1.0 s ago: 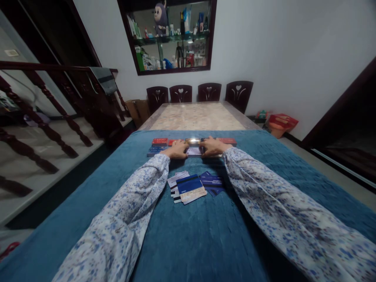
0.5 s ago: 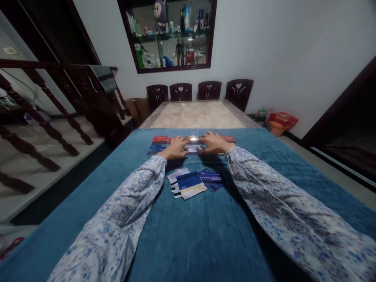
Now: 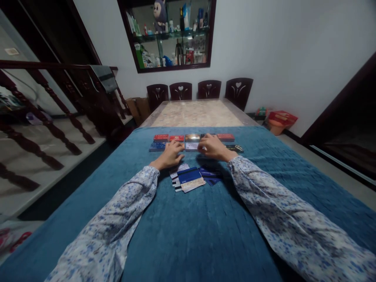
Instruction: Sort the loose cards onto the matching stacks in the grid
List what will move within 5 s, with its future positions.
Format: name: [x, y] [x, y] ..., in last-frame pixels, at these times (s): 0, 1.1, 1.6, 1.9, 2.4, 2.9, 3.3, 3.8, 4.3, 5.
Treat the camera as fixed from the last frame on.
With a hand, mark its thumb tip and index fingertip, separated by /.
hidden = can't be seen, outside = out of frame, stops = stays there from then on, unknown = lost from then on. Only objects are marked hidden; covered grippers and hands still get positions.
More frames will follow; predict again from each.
blue card with black stripe: [189, 175] [188, 175] [188, 175] [188, 174] [187, 168] [185, 164] [184, 162] [183, 161] [183, 166] [182, 161]
left hand: [183, 156]/[186, 152] [184, 183]/[185, 178] [184, 184]/[184, 178] [184, 181]/[184, 179] [181, 171]/[181, 174] [177, 166]/[180, 167] [174, 165]/[178, 166] [173, 165]/[178, 162] [180, 166]/[181, 167] [170, 164]/[173, 163]
right hand: [200, 150]/[199, 152] [198, 179]/[193, 170] [197, 179]/[192, 171] [197, 179]/[192, 171] [195, 168]/[192, 167] [194, 164]/[192, 164] [192, 160]/[192, 160] [190, 157]/[188, 158] [185, 162]/[184, 164] [191, 157]/[187, 159]

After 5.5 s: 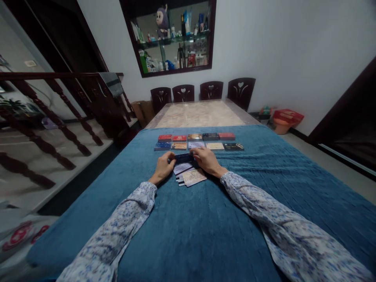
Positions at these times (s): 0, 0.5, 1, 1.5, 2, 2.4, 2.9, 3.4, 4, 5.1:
blue card with black stripe: [184, 158] [184, 156] [184, 155] [184, 156] [179, 158] [172, 154] [164, 148] [161, 146] stops
left hand: [174, 161]/[176, 158] [175, 162]/[178, 153] [176, 162]/[178, 149] [176, 163]/[178, 151] [173, 164]/[175, 153] [165, 159]/[168, 149] [158, 154]/[161, 146] [156, 152]/[160, 145] [157, 151]/[161, 147] [156, 151]/[161, 148]
right hand: [195, 156]/[189, 153] [195, 160]/[189, 152] [196, 160]/[190, 149] [194, 161]/[189, 150] [188, 164]/[186, 153] [180, 159]/[179, 150] [171, 154]/[172, 147] [168, 151]/[169, 144] stops

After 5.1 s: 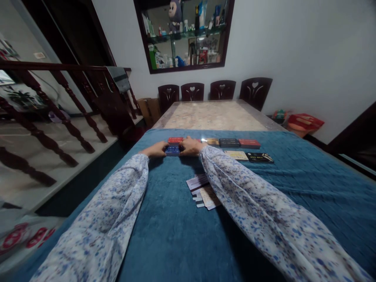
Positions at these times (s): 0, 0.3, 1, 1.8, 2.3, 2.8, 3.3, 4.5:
dark blue card with white text: hidden hidden hidden [236, 184] [236, 184] [238, 184] [241, 183] [235, 171]
left hand: [165, 155]/[170, 151] [164, 156]/[171, 151] [165, 153]/[168, 148] [191, 167]/[197, 163] [217, 177]/[220, 177] [226, 184]/[225, 187] [231, 184]/[231, 182] [220, 171]/[226, 171]
right hand: [179, 155]/[180, 150] [180, 156]/[180, 150] [186, 147]/[186, 145] [222, 158]/[221, 160] [241, 177]/[235, 172] [243, 193]/[235, 179] [245, 190]/[239, 178] [246, 174]/[238, 172]

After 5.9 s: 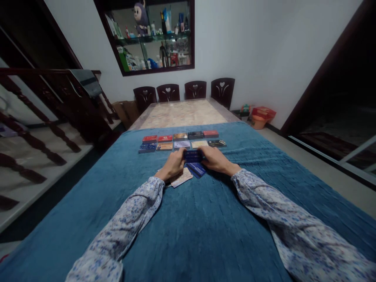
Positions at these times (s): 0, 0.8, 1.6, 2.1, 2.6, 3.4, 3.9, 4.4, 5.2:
dark blue card with white text: [193, 155] [192, 153] [185, 155] [171, 155] [159, 153] [149, 147] stops
left hand: [182, 161]/[187, 153] [183, 161]/[187, 148] [176, 162]/[181, 151] [162, 162]/[168, 152] [149, 160]/[154, 151] [141, 154]/[146, 147] [142, 154]/[147, 149] [141, 154]/[146, 152] [141, 152]/[146, 146]
right hand: [204, 161]/[196, 151] [202, 158]/[198, 147] [194, 160]/[192, 152] [179, 160]/[179, 152] [166, 158]/[167, 151] [155, 152]/[157, 146] [156, 152]/[156, 147] [155, 153]/[157, 148] [154, 149]/[156, 144]

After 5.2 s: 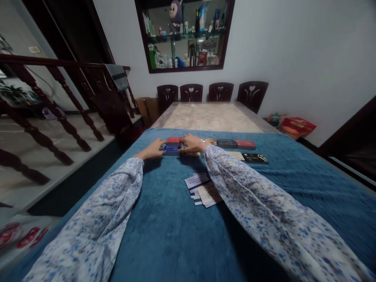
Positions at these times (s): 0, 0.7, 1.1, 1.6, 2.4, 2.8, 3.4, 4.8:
dark blue card with white text: [229, 184] [229, 184] [229, 184] [229, 184] [231, 188] [237, 184] [236, 173] [231, 173]
left hand: [164, 152]/[169, 145] [179, 151]/[181, 154] [193, 158]/[196, 162] [209, 170]/[213, 172] [217, 178]/[216, 180] [223, 175]/[223, 175] [235, 182]/[227, 169] [217, 172]/[221, 174]
right hand: [179, 151]/[181, 145] [195, 146]/[193, 149] [210, 153]/[207, 156] [224, 171]/[221, 172] [226, 178]/[226, 173] [231, 169]/[230, 171] [236, 162]/[234, 166] [234, 172]/[229, 172]

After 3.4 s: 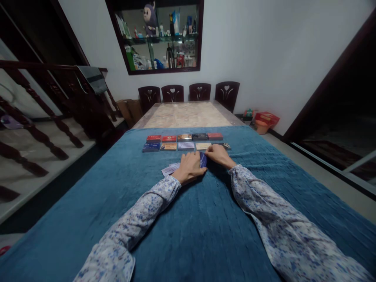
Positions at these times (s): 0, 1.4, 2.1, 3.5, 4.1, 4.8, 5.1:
dark blue card with white text: [203, 160] [198, 160] [196, 155] [196, 151] [193, 151] [192, 154] [192, 154]
left hand: [205, 168]/[198, 159] [190, 162]/[194, 164] [186, 157]/[194, 154] [191, 150]/[194, 147] [183, 152]/[188, 150] [183, 157]/[188, 150] [185, 160]/[188, 151]
right hand: [206, 152]/[206, 156] [204, 161]/[201, 161] [203, 157]/[199, 150] [198, 150]/[195, 148] [201, 153]/[196, 151] [200, 159]/[196, 149] [200, 161]/[196, 150]

